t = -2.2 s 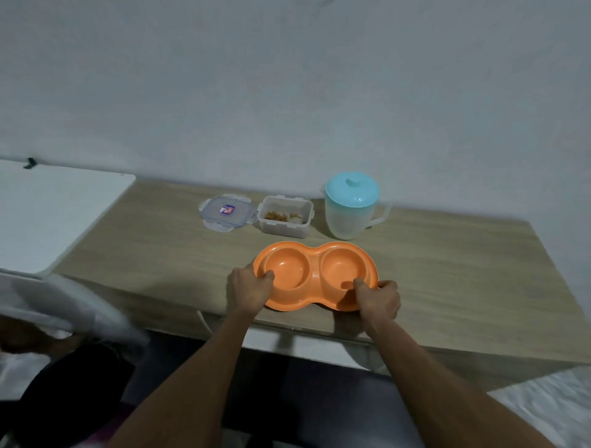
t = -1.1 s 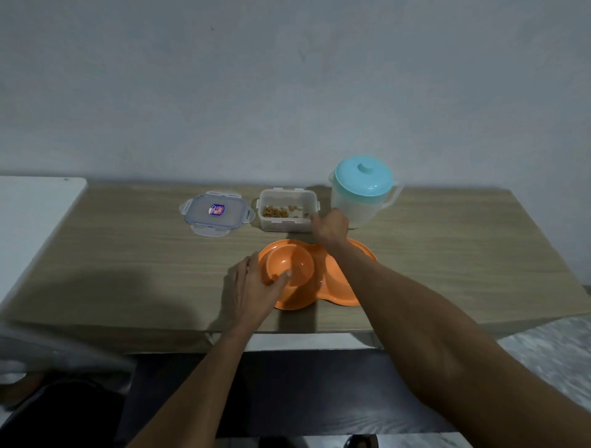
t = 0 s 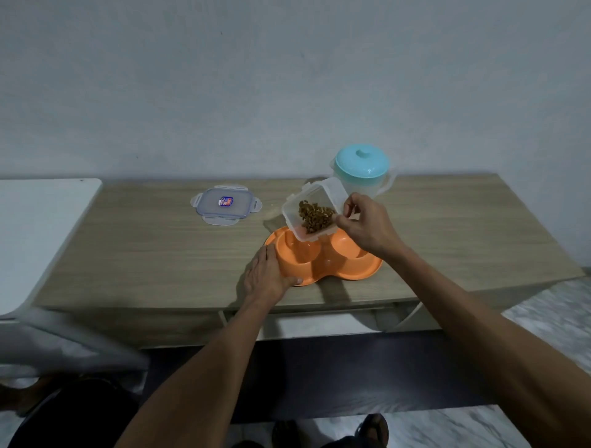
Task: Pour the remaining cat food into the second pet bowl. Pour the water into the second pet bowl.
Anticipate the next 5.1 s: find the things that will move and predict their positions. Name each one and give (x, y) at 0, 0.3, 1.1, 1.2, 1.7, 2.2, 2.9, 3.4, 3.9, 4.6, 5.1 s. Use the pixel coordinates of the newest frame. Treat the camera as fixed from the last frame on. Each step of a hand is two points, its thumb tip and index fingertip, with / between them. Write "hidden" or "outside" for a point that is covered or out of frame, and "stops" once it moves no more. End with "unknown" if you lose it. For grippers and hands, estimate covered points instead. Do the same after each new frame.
clear plastic food box: (315, 210) (309, 219) (301, 231) (300, 234) (310, 210) (293, 196) (293, 202) stops
plastic pitcher with turquoise lid: (360, 174) (360, 174) (360, 174) (360, 174) (360, 174) (360, 174) (360, 174) (360, 174) (359, 176) (379, 185) (400, 204)
left hand: (304, 281)/(270, 241) (303, 282)/(271, 242) (300, 278)/(270, 242) (301, 279)/(270, 242) (302, 280)/(272, 245) (301, 278)/(271, 242) (300, 278)/(269, 240) (311, 268)/(279, 225) (356, 266)/(325, 224) (356, 265)/(325, 229) (355, 266)/(325, 230)
right hand: (336, 217)/(347, 217) (330, 234)/(340, 229) (324, 256)/(326, 242) (325, 257)/(325, 245) (324, 234)/(337, 222) (315, 195)/(321, 200) (322, 203)/(326, 206) (382, 200)/(380, 205) (400, 159)/(388, 171) (405, 167)/(415, 176) (421, 178)/(436, 185)

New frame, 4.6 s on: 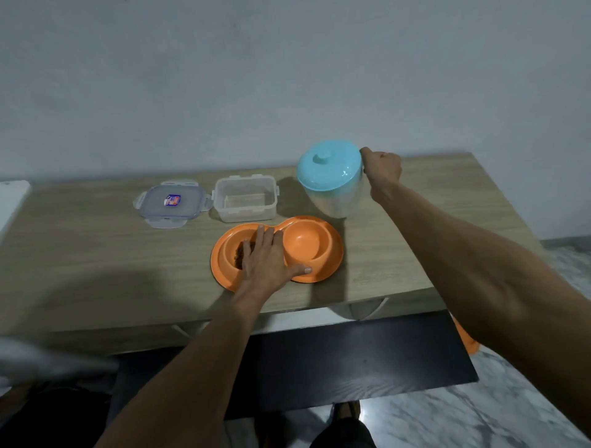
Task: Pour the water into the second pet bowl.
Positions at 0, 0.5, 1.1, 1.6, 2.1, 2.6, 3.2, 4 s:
plastic pitcher with turquoise lid: (332, 177) (351, 202) (350, 220) (353, 219) (354, 219) (354, 216) stops
right hand: (362, 156)/(372, 166) (375, 169)/(389, 178) (367, 183)/(376, 195) (368, 178)/(376, 193) (369, 176)/(382, 190) (369, 172)/(379, 189) (367, 172)/(378, 187) (367, 172)/(378, 184)

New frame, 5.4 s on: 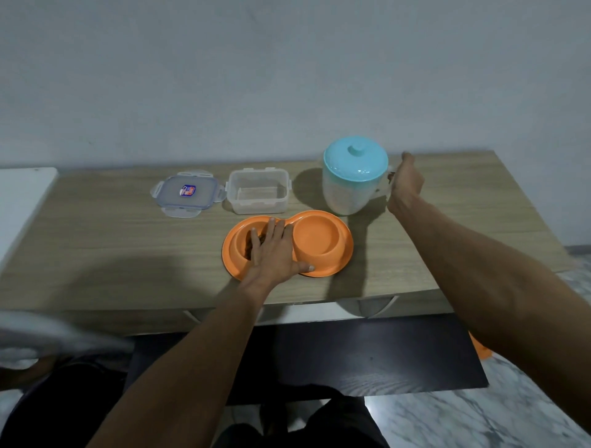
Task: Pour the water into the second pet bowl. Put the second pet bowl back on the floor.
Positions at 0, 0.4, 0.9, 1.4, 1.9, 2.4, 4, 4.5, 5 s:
orange double pet bowl: (288, 245) (288, 245) (291, 245) (322, 255) (475, 295) outside (495, 337) (483, 338) (481, 341)
left hand: (314, 264)/(290, 220) (271, 228)/(239, 207) (246, 244)/(230, 256) (282, 256)/(267, 268) (460, 305)/(429, 308) outside (522, 339)/(519, 345) unknown
right hand: (403, 154)/(391, 170) (383, 197)/(381, 210) (334, 235)/(344, 244) (377, 252)/(389, 261) outside outside (565, 342)/(570, 342) (555, 343)/(558, 342) (568, 341)/(567, 340)

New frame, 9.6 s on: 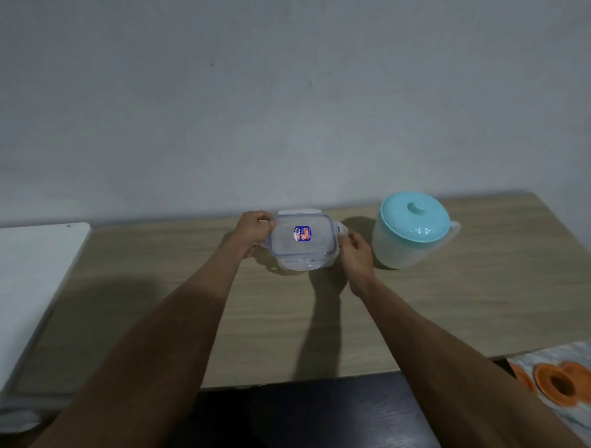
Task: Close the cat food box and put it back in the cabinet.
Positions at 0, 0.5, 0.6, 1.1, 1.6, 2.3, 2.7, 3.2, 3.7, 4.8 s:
clear plastic food box: (304, 246) (305, 248) (305, 247) (307, 247) (301, 249) (300, 249) (305, 247) (305, 246) (306, 247) (345, 428)
clear lid with blue rim and sticker: (302, 235) (304, 237) (304, 237) (306, 238) (301, 238) (301, 239) (305, 238) (306, 236) (307, 236) (343, 404)
left hand: (273, 223)/(277, 222) (277, 228)/(275, 222) (277, 229)/(276, 222) (286, 233)/(264, 222) (292, 245)/(279, 236) (290, 244)/(278, 232) (289, 244)/(279, 233) (289, 246)/(258, 231) (286, 246)/(284, 247) (309, 433)/(307, 436)
right hand: (340, 234)/(336, 231) (339, 243)/(341, 233) (340, 243)/(341, 232) (329, 243)/(350, 221) (304, 272)/(298, 214) (304, 269)/(296, 217) (318, 240)/(334, 242) (320, 237)/(330, 247) (319, 236)/(330, 246) (373, 422)/(372, 413)

